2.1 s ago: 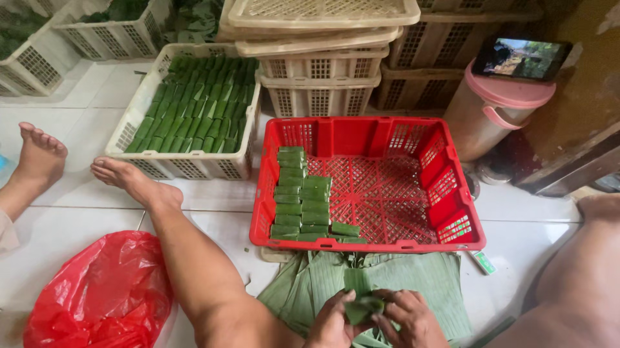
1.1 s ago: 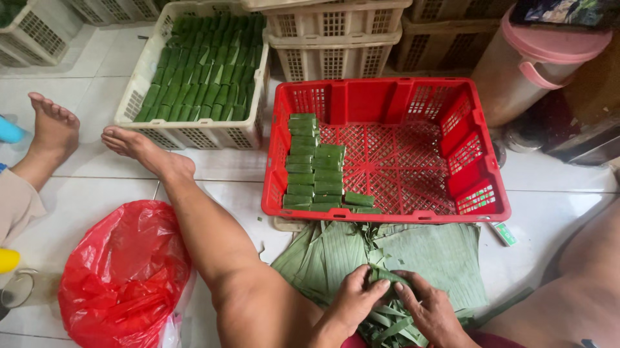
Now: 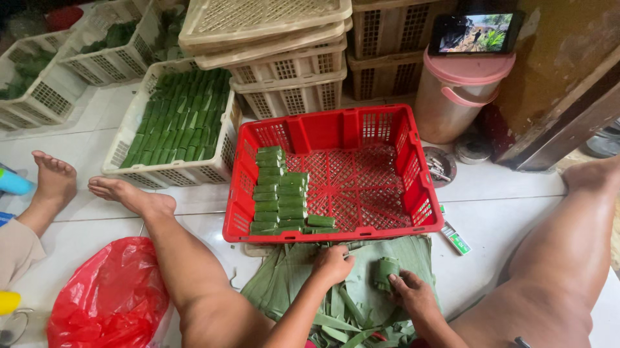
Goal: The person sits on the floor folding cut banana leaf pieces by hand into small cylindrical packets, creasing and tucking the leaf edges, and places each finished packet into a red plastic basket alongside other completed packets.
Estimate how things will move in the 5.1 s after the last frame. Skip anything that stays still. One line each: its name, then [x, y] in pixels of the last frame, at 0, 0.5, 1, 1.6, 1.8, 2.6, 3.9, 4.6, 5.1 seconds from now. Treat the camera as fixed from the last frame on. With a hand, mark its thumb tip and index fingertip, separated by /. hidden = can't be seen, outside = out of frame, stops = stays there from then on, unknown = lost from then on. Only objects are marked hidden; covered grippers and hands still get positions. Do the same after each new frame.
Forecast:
small folded banana leaf packet: [387, 273] [381, 273] [360, 279] hidden hidden hidden hidden hidden hidden
wide banana leaf wrapper: [387, 256] [371, 277] [355, 281] [356, 292] [351, 293] [342, 283] outside outside outside
left hand: [357, 255]/[349, 254] [346, 277]/[342, 270] [329, 268]/[336, 268] [355, 294]/[357, 284] [349, 295]/[351, 291] [335, 300]/[336, 275] outside/[301, 345] outside outside
right hand: [387, 269]/[386, 265] [383, 271]/[386, 265] [367, 279]/[367, 269] [360, 288]/[351, 284] [369, 290]/[365, 275] [337, 315]/[346, 286] [334, 337]/[331, 340] outside outside/[329, 347]

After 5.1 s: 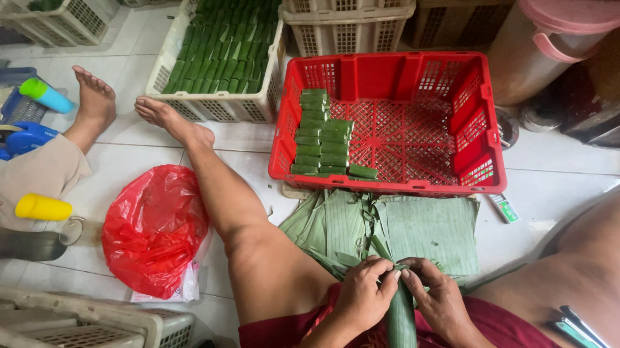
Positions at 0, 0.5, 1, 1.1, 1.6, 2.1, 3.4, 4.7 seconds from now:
wide banana leaf wrapper: [401, 314] [420, 308] [416, 322] [409, 327] [392, 338] [384, 329] [412, 343] [415, 332]
teal and metal stapler: [580, 330] [580, 330] [471, 323] [454, 322] [431, 321] [443, 304] [444, 318] [458, 317]
left hand: [394, 275]/[389, 274] [423, 257]/[435, 273] [439, 282]/[438, 290] [431, 292]/[427, 295] [420, 308]/[413, 304] [405, 286]/[412, 297] [404, 315]/[407, 311] [403, 293]/[414, 300]
right hand: [406, 277]/[405, 268] [496, 304]/[500, 277] [463, 333]/[465, 290] [438, 334]/[440, 286] [421, 329]/[427, 304] [423, 310]/[427, 275] [422, 311]/[422, 302] [437, 303]/[436, 299]

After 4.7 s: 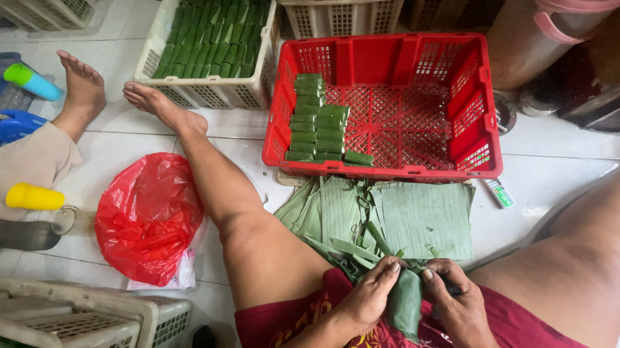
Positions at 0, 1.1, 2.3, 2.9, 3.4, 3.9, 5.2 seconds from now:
wide banana leaf wrapper: [406, 302] [377, 310] [362, 293] hidden hidden hidden hidden
teal and metal stapler: [448, 288] [408, 309] [425, 291] [397, 256] [376, 230] [398, 232] [358, 223]
narrow banana leaf strip: hidden hidden hidden hidden [351, 225] [371, 230] [336, 230]
left hand: [395, 265]/[405, 272] [386, 275]/[379, 277] [359, 258]/[369, 260] [133, 299]/[153, 270] [319, 207]/[301, 193] [307, 196]/[303, 199] [330, 200]/[322, 200]
right hand: [428, 276]/[427, 272] [394, 319]/[403, 269] [414, 298]/[422, 271] [328, 238]/[347, 211] [360, 228]/[367, 226] [384, 229]/[388, 226] [340, 221]/[342, 224]

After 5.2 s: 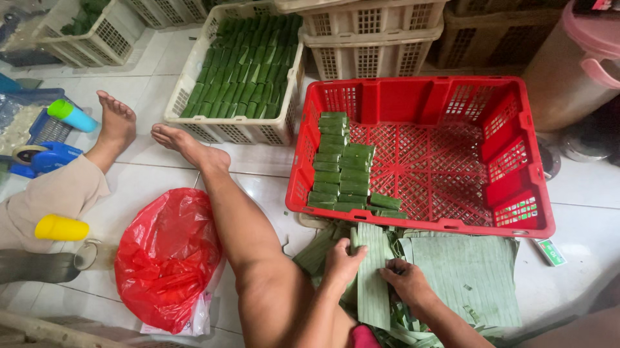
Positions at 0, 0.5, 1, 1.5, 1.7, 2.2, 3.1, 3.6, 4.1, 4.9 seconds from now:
teal and metal stapler: [395, 269] [432, 287] [436, 289] [411, 314] hidden hidden [394, 171] [419, 232] [449, 306] hidden
narrow banana leaf strip: [373, 276] [389, 283] [393, 286] [387, 278] [390, 276] [382, 268] [385, 263] [393, 290] [409, 291] [404, 302]
small green leaf roll: [386, 201] [386, 201] [386, 201] [386, 201] [386, 201] [386, 201] [388, 185] [402, 295] hidden hidden
left hand: [367, 244]/[358, 243] [367, 263]/[370, 247] [374, 269]/[375, 252] [372, 260]/[368, 252] [379, 267]/[379, 263] [377, 256]/[377, 252] [375, 253]/[381, 239] [388, 276]/[393, 268] [397, 287]/[411, 278] [406, 300]/[409, 296]
right hand: [377, 266]/[378, 268] [405, 283]/[410, 287] [414, 285]/[421, 276] [403, 311]/[399, 272] [396, 318]/[384, 277] [394, 270]/[387, 247] [379, 184]/[386, 170] [400, 284]/[401, 275] [427, 296]/[435, 293] [420, 308]/[420, 294]

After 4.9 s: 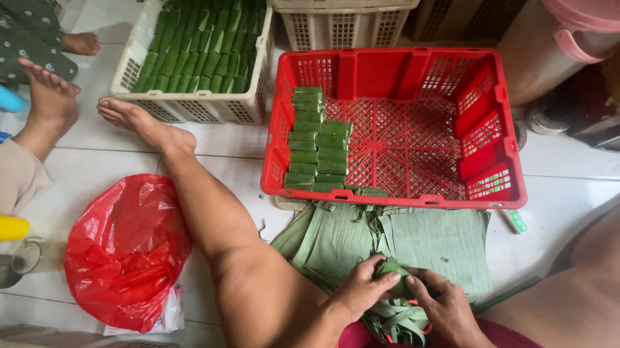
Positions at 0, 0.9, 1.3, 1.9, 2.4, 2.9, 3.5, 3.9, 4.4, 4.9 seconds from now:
teal and metal stapler: hidden [488, 291] [481, 262] [468, 326] [459, 320] [440, 318] outside outside [442, 319] [449, 321]
narrow banana leaf strip: [395, 276] [464, 248] [455, 251] hidden hidden hidden hidden hidden hidden hidden
wide banana leaf wrapper: [438, 247] [447, 253] [440, 253] [431, 299] [405, 298] [407, 303] [411, 330] [406, 344] [410, 345] outside
left hand: [398, 275]/[400, 271] [424, 238]/[408, 238] [417, 238]/[411, 242] [445, 302]/[434, 273] [418, 306]/[414, 293] [416, 307]/[409, 279] [412, 305]/[409, 293] [400, 310]/[403, 303] [389, 307]/[393, 302] [415, 322]/[406, 314]
right hand: [410, 281]/[409, 267] [466, 244]/[466, 240] [461, 250]/[461, 242] [446, 298]/[433, 279] [437, 311]/[427, 294] [420, 322]/[419, 290] [419, 303]/[414, 300] [416, 299]/[414, 301] [418, 317]/[415, 310] [425, 317]/[423, 310]

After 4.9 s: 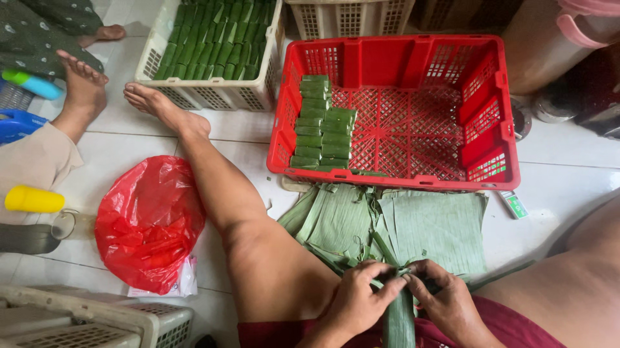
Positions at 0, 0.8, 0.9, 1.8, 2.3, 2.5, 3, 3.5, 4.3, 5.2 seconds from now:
teal and metal stapler: [429, 284] [409, 299] [414, 307] [421, 299] [449, 294] [439, 312] [449, 323] [431, 326] [437, 314] [412, 327]
wide banana leaf wrapper: [399, 314] [373, 315] [371, 322] [370, 323] [402, 261] [403, 285] [406, 318] [405, 341] [406, 341] [383, 332]
left hand: [395, 279]/[389, 274] [388, 273]/[388, 280] [389, 283]/[386, 287] [381, 285]/[382, 295] [394, 272]/[399, 245] [408, 294]/[392, 257] [398, 287]/[406, 282] [407, 308]/[406, 303] [407, 307]/[398, 307] [395, 301]/[390, 299]
right hand: [408, 280]/[408, 275] [409, 305]/[405, 280] [402, 321]/[403, 279] [412, 308]/[406, 275] [428, 297]/[428, 266] [420, 312]/[420, 287] [420, 290]/[419, 292] [414, 321]/[413, 300] [415, 310]/[414, 304] [397, 340]/[401, 296]

